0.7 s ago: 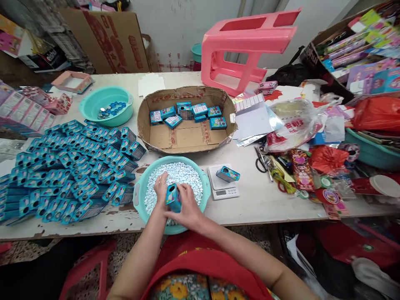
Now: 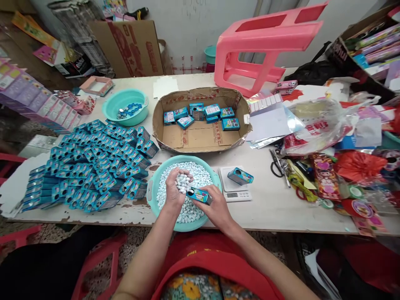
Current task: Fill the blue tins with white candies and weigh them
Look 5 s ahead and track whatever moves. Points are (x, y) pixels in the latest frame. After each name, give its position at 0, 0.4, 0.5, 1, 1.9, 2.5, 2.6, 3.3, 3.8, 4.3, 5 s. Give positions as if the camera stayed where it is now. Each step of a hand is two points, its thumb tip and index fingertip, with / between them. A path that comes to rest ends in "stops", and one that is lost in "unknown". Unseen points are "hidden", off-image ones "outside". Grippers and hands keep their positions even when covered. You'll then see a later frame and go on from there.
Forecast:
blue candy tin: (199, 196) (197, 198) (198, 195) (197, 194) (207, 199) (204, 193) (199, 194) (196, 193) (197, 192) (197, 188) (253, 198)
left hand: (178, 169)/(181, 174) (183, 170)/(184, 175) (183, 170)/(185, 176) (182, 169)/(183, 175) (187, 166)/(188, 168) (183, 176)/(182, 181) (181, 175)/(182, 180) (180, 168)/(180, 173) (183, 168)/(183, 174) (183, 165)/(182, 171) (207, 179)/(206, 180)
right hand: (196, 200)/(199, 192) (195, 201)/(196, 191) (195, 200)/(196, 190) (195, 199)/(195, 189) (204, 204)/(206, 192) (203, 199)/(205, 189) (199, 199)/(200, 190) (194, 198)/(195, 188) (195, 196)/(196, 186) (194, 193)/(194, 184) (243, 206)/(246, 197)

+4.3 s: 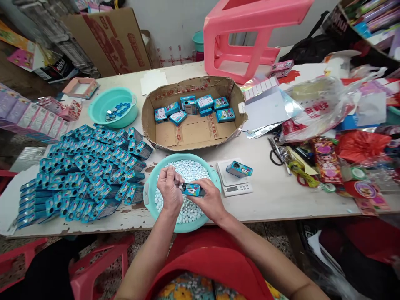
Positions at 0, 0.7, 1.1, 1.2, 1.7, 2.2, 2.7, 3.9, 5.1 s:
blue candy tin: (239, 169) (239, 169) (239, 169) (239, 169) (239, 169) (239, 169) (239, 169) (239, 169) (116, 209)
blue candy tin: (192, 190) (239, 200) (272, 198) (274, 198) (279, 198) (276, 198) (280, 198) (285, 215) (242, 176)
left hand: (174, 167)/(174, 174) (204, 177)/(202, 178) (236, 162)/(242, 164) (236, 162)/(242, 163) (217, 161)/(219, 160) (194, 179)/(192, 180) (237, 165)/(239, 166) (194, 181)/(196, 179) (122, 210)/(109, 215)
right hand: (189, 194)/(189, 185) (242, 203)/(245, 193) (276, 199)/(281, 193) (280, 199)/(284, 193) (284, 198)/(288, 192) (281, 200)/(285, 193) (285, 198)/(289, 192) (286, 218)/(294, 211) (243, 181)/(246, 171)

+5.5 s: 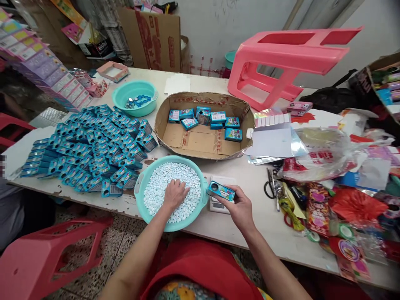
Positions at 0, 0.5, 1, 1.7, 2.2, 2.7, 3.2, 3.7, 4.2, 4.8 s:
blue candy tin: (221, 192) (188, 192) (186, 192) (197, 194) (229, 186) stops
blue candy tin: (233, 134) (233, 134) (233, 134) (233, 134) (233, 134) (230, 133) (217, 134) (275, 179) (267, 222) (254, 221)
left hand: (190, 188)/(186, 186) (166, 171)/(168, 177) (166, 172)/(170, 179) (168, 179)/(172, 186) (179, 180)/(170, 179) (177, 183)/(181, 178) (180, 180)/(180, 177) (179, 178)/(177, 177) (170, 180)/(170, 181) (160, 180)/(164, 182)
right hand: (219, 196)/(223, 188) (187, 195)/(187, 186) (187, 198)/(186, 189) (209, 204)/(209, 194) (235, 186)/(240, 175) (226, 136)/(231, 126) (221, 126)/(212, 132) (284, 190)/(281, 180) (272, 228)/(272, 217) (259, 226)/(259, 216)

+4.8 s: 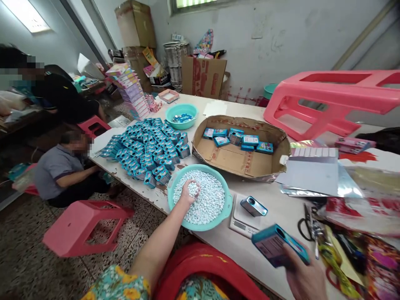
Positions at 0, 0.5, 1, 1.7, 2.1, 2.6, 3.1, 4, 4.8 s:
blue candy tin: (279, 246) (208, 194) (207, 189) (214, 188) (213, 191) (212, 189) (219, 190) (208, 194) (203, 190)
left hand: (192, 178)/(194, 181) (194, 169)/(195, 174) (200, 166)/(199, 170) (207, 166)/(206, 172) (208, 166)/(207, 172) (208, 165)/(209, 170) (213, 194)/(212, 192) (202, 169)/(200, 173) (203, 166)/(199, 174)
right hand: (284, 241)/(285, 235) (200, 196)/(206, 189) (202, 190)/(206, 184) (209, 192)/(214, 186) (208, 192)/(213, 186) (209, 191)/(214, 185) (217, 191)/(222, 186) (204, 195)/(209, 188) (198, 189)/(202, 184)

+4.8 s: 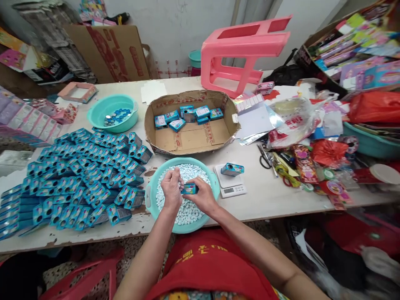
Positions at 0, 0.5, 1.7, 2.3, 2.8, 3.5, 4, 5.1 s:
blue candy tin: (233, 169) (233, 169) (199, 177) (226, 174) (233, 170) (233, 170) (233, 170) (204, 182)
blue candy tin: (189, 188) (252, 197) (265, 188) stops
left hand: (177, 168)/(178, 179) (189, 175)/(185, 180) (176, 168)/(183, 169) (182, 183)/(180, 180) (185, 184)/(184, 183) (226, 166)/(225, 160) (201, 185)/(201, 184) (187, 182)/(190, 180)
right hand: (184, 193)/(186, 185) (251, 196)/(256, 190) (198, 182)/(199, 175) (227, 177)/(231, 169) (246, 178)/(254, 169) (283, 198)/(286, 197) (264, 186)/(266, 182) (203, 186)/(203, 177)

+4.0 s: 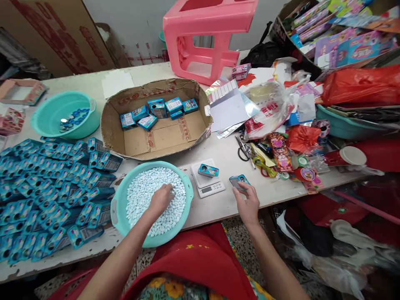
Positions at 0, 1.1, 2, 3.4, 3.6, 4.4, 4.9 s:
blue candy tin: (209, 171) (171, 192) (161, 199) (105, 176) stops
blue candy tin: (239, 182) (239, 182) (239, 182) (241, 184) (223, 176) (207, 173) (183, 183)
left hand: (171, 193)/(172, 191) (149, 196)/(153, 193) (148, 203)/(153, 197) (112, 179)/(106, 175) (154, 185)/(150, 178) (144, 180)/(147, 187) (140, 173)/(145, 184)
right hand: (235, 189)/(237, 183) (166, 200)/(166, 190) (158, 205)/(155, 195) (237, 185)/(246, 183) (221, 180)/(226, 174) (226, 175)/(227, 171) (181, 189)/(183, 178)

